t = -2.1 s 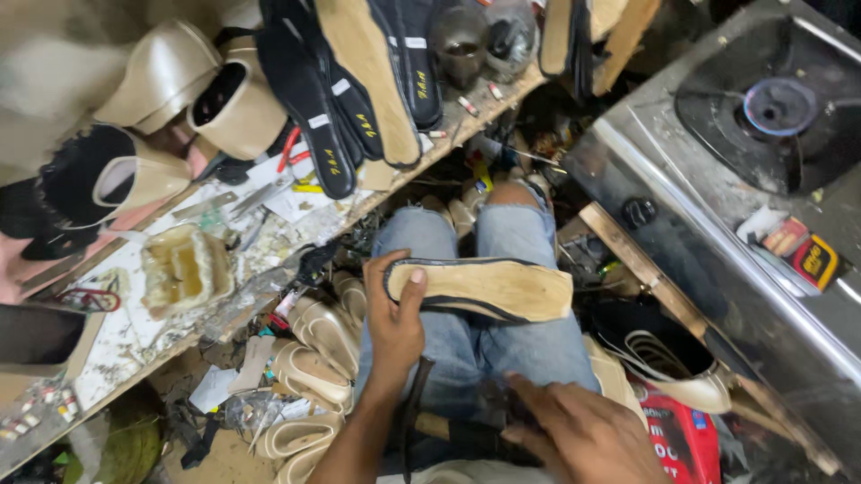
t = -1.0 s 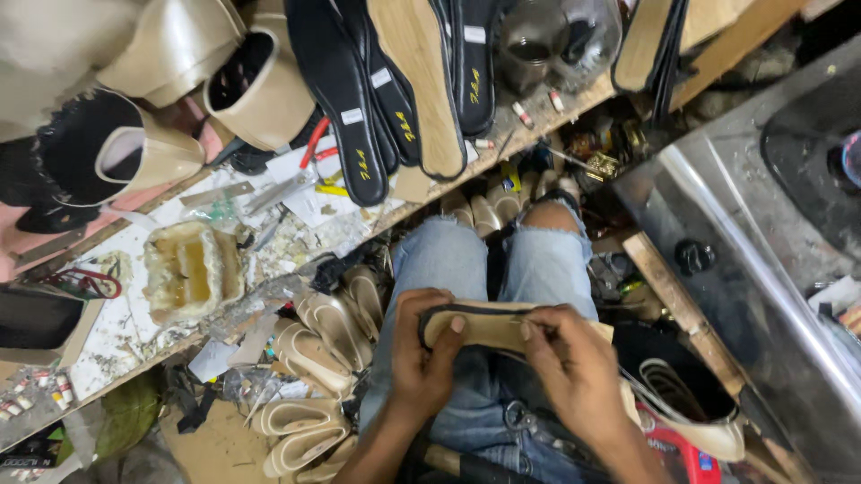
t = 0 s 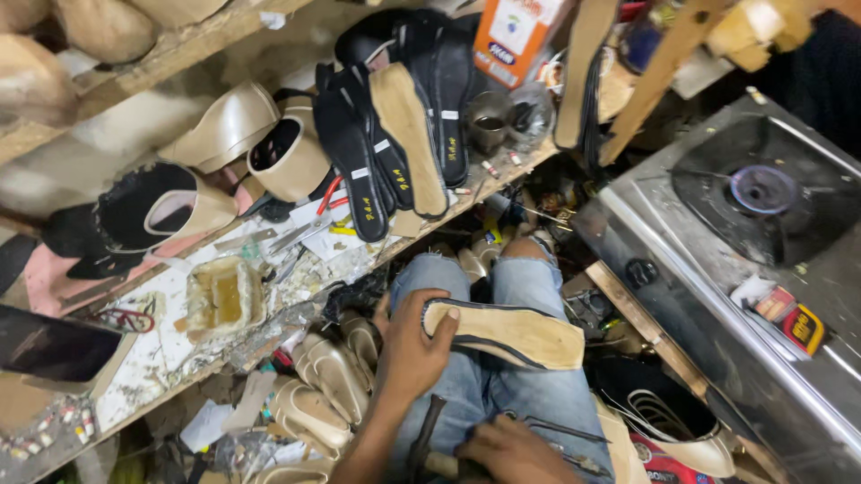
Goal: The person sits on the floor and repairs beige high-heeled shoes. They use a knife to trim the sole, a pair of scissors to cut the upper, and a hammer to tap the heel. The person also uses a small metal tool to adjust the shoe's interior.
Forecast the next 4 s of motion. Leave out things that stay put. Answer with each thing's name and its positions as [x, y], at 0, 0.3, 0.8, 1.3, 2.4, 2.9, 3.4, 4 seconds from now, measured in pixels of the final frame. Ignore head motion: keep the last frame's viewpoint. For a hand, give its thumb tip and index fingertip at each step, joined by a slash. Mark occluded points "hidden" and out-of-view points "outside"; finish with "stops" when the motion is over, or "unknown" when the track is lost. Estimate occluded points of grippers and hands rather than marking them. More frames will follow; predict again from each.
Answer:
wooden shoe last with black-edged insole: [503, 335] [500, 335] [493, 333] [493, 335] [494, 335] [488, 331] [504, 333] [449, 297]
cobbler's hammer: [441, 460] [466, 421] [524, 373] [520, 344] [501, 334] [513, 341] [475, 410] [437, 444]
left hand: [452, 316]/[443, 297] [443, 315]/[437, 298] [451, 312]/[461, 285] [461, 316]/[442, 272] [453, 319]/[437, 274] [443, 311]/[435, 269] [452, 308]/[470, 279] [393, 267]/[466, 246]
right hand: [474, 457]/[465, 443] [490, 452]/[486, 419] [533, 376]/[503, 372] [536, 353]/[503, 343] [507, 355]/[497, 348] [516, 356]/[496, 351] [482, 427]/[477, 405] [470, 407]/[504, 326]

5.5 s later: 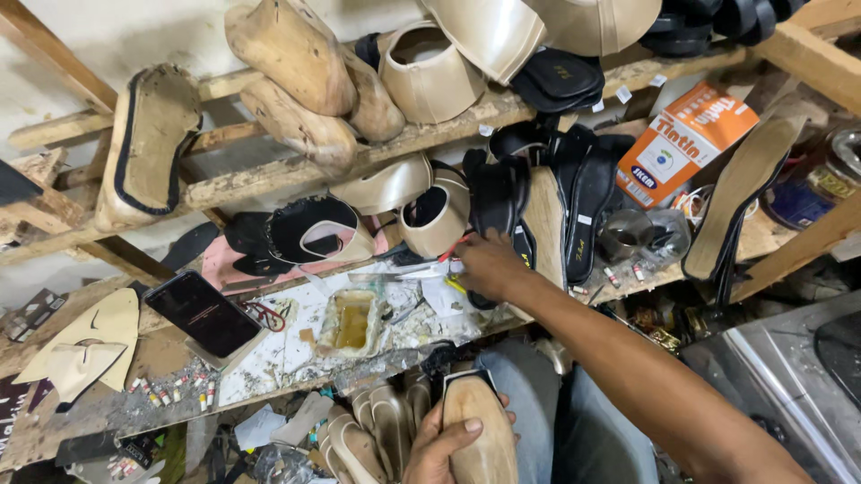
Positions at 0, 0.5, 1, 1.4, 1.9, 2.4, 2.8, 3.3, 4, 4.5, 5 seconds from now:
wooden shoe last with black-edged insole: [479, 437] [488, 425] [479, 415] [536, 431] [537, 439] [526, 442] [531, 445] [551, 479] [465, 332] [440, 329] [443, 355]
scissors with red and yellow handles: [444, 268] [451, 226] [519, 305] [582, 452] [586, 447] [626, 445] [645, 468] [642, 436] [563, 459] [586, 474] [590, 461]
black insole with yellow lettering: [492, 208] [515, 175] [476, 228] stops
left hand: [472, 424]/[486, 391] [476, 404]/[480, 382] [459, 370]/[463, 351] [524, 371]/[543, 359] [535, 389]/[548, 372] [553, 424]/[550, 393] [570, 455]/[569, 431] [556, 412]/[570, 391] [519, 399]/[497, 347] [489, 410]/[490, 371] [488, 434]/[500, 403]
right hand: [459, 283]/[454, 254] [449, 253]/[463, 214] [515, 348]/[521, 295] outside/[593, 431] outside/[582, 429] outside/[613, 435] outside/[634, 471] [599, 456]/[587, 449] outside/[562, 432] outside/[578, 452] outside/[583, 440]

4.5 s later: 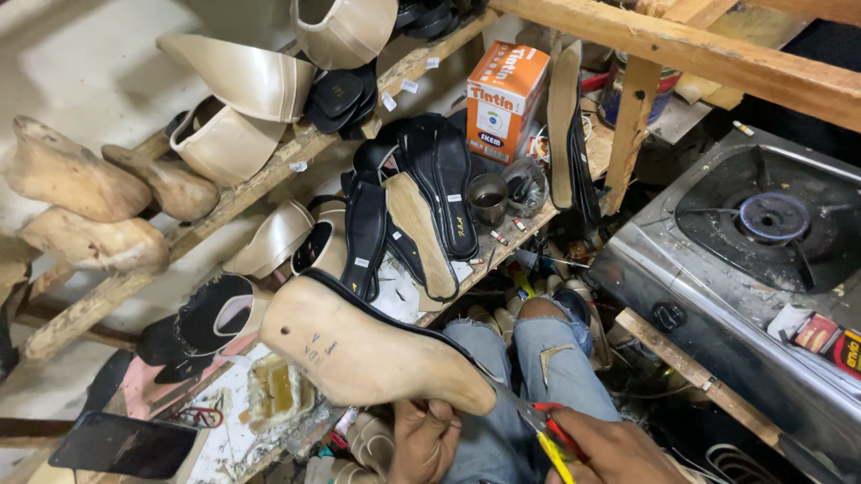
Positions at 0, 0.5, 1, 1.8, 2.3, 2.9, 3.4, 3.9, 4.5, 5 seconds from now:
wooden shoe last with black-edged insole: [370, 352] [386, 373] [387, 390] [490, 369] [677, 339] [817, 184] [535, 343] [540, 385] [495, 400] [495, 400]
scissors with red and yellow handles: [538, 422] [527, 412] [508, 422] [403, 254] stops
beige peep-toe shoe upper: [242, 77] [242, 77] [242, 77] [242, 77] [242, 77] [242, 77] [242, 77] [242, 77] [242, 77] [273, 31]
beige peep-toe shoe upper: [226, 141] [226, 141] [226, 141] [226, 141] [226, 141] [226, 141] [226, 141] [226, 141] [226, 141] [245, 134]
left hand: [441, 405]/[433, 368] [451, 427]/[456, 392] [446, 443]/[443, 395] [456, 433]/[426, 363] [594, 335]/[576, 271] [511, 381]/[514, 359] [506, 330]/[531, 321] [473, 410]/[487, 380] [328, 233]/[259, 190] [264, 163]/[208, 141]
right hand: [550, 474]/[539, 404] [541, 459]/[529, 393] [533, 454]/[511, 403] [550, 297]/[516, 264] [696, 342]/[676, 307] [808, 174]/[797, 181] [577, 361]/[578, 321] [579, 340]/[575, 309] [347, 139]/[322, 51] [384, 65]/outside

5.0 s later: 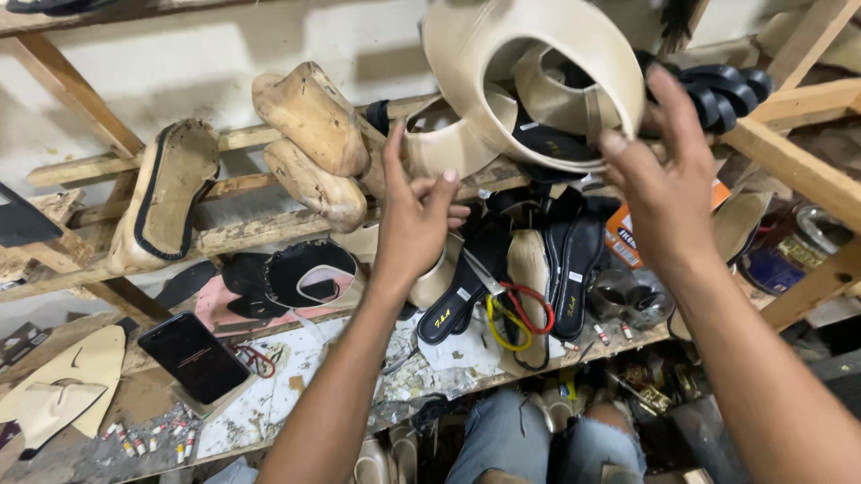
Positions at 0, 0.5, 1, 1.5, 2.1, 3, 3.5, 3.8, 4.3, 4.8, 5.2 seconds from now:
wooden shoe last with black-edged insole: [504, 479] [504, 479] [504, 479] [504, 479] outside outside outside outside stops
beige peep-toe shoe upper: [531, 78] [631, 269] [654, 289] [672, 400] outside outside outside outside outside outside outside
left hand: [448, 175]/[405, 135] [527, 190]/[504, 153] [549, 233]/[555, 212] [565, 298]/[564, 270] outside/[507, 466] outside/[499, 453] outside/[527, 438] [633, 456]/[617, 409] [544, 467]/[575, 431] outside/[485, 451] outside/[500, 480]
right hand: [615, 147]/[653, 83] [791, 284]/[718, 247] [736, 417]/[773, 340] outside/[813, 434] outside outside outside outside outside/[698, 474] outside outside

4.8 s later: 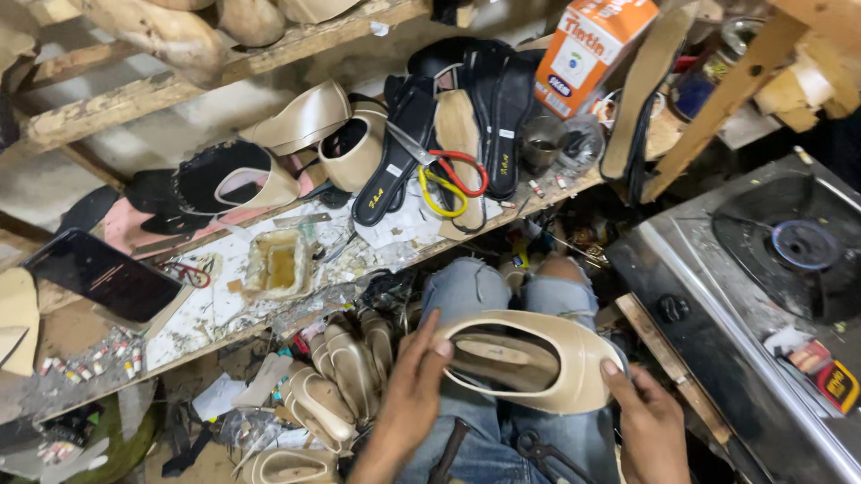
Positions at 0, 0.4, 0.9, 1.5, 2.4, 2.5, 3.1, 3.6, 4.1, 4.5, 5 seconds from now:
wooden shoe last with black-edged insole: [503, 360] [503, 360] [503, 360] [503, 360] hidden hidden [440, 299] [461, 292] [465, 300] [448, 315] [483, 334]
metal lasting pincers: [549, 457] [549, 457] [549, 457] [549, 457] [549, 457] [545, 456] [525, 451] [577, 402] [596, 318] [492, 258] [541, 354]
beige peep-toe shoe upper: [527, 360] [546, 375] [531, 380] [530, 377] [482, 345] [514, 336] [447, 294] [468, 285] [472, 293] [456, 308] [481, 329]
left hand: [439, 341]/[437, 314] [474, 371]/[452, 334] [466, 381]/[447, 352] [464, 373]/[451, 351] [498, 355]/[475, 320] [522, 363]/[504, 314] [446, 280]/[405, 234] [467, 269]/[442, 221] [473, 298]/[449, 244] [461, 324]/[454, 262] [488, 353]/[493, 297]
right hand: [611, 367]/[602, 363] [625, 384]/[620, 376] [617, 400]/[619, 392] [617, 396]/[612, 390] [460, 382]/[500, 334] [515, 363]/[555, 317] [537, 459]/[533, 432] [548, 420]/[567, 382] [550, 341]/[582, 290] [463, 302]/[481, 247] [539, 392]/[542, 376]

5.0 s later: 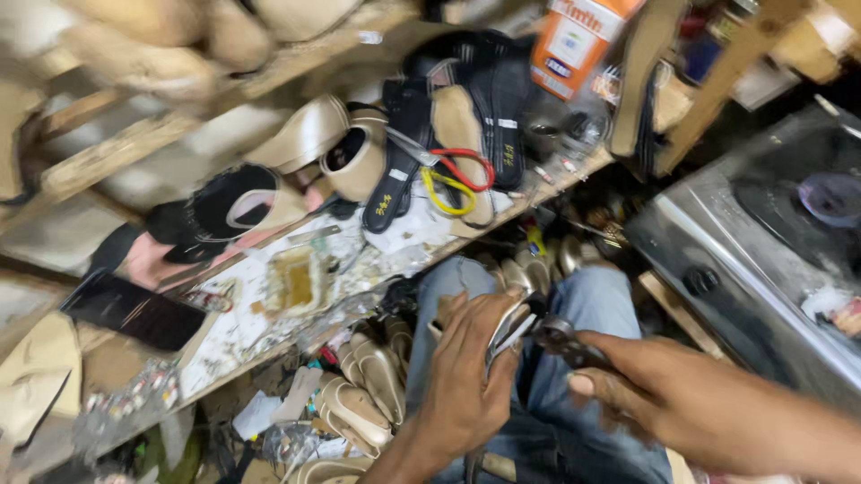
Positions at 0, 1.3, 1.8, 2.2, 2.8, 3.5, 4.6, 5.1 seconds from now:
wooden shoe last with black-edged insole: [506, 331] [476, 317] [455, 294] [457, 302] [439, 331] [462, 304] [551, 333] [523, 308]
cobbler's hammer: [491, 464] [491, 464] [491, 464] [491, 464] [491, 464] [491, 464] [598, 317] [527, 437]
metal lasting pincers: [568, 343] [501, 302] [481, 308] [486, 303] [473, 310] hidden hidden hidden
beige peep-toe shoe upper: [503, 325] [482, 307] [463, 289] [463, 293] [446, 317] [467, 290] [555, 315] [522, 295]
left hand: [513, 348]/[512, 292] [482, 326]/[483, 277] [459, 320]/[461, 277] [462, 323]/[458, 282] [432, 311]/[444, 274] [447, 247]/[440, 229] [565, 297]/[546, 255] [493, 269]/[472, 241]
right hand: [570, 383]/[570, 365] [522, 341]/[548, 336] [527, 341]/[509, 303] [502, 346]/[524, 332] [480, 341]/[480, 315] [542, 442]/[540, 412] [588, 346]/[587, 325] [547, 440]/[560, 394]

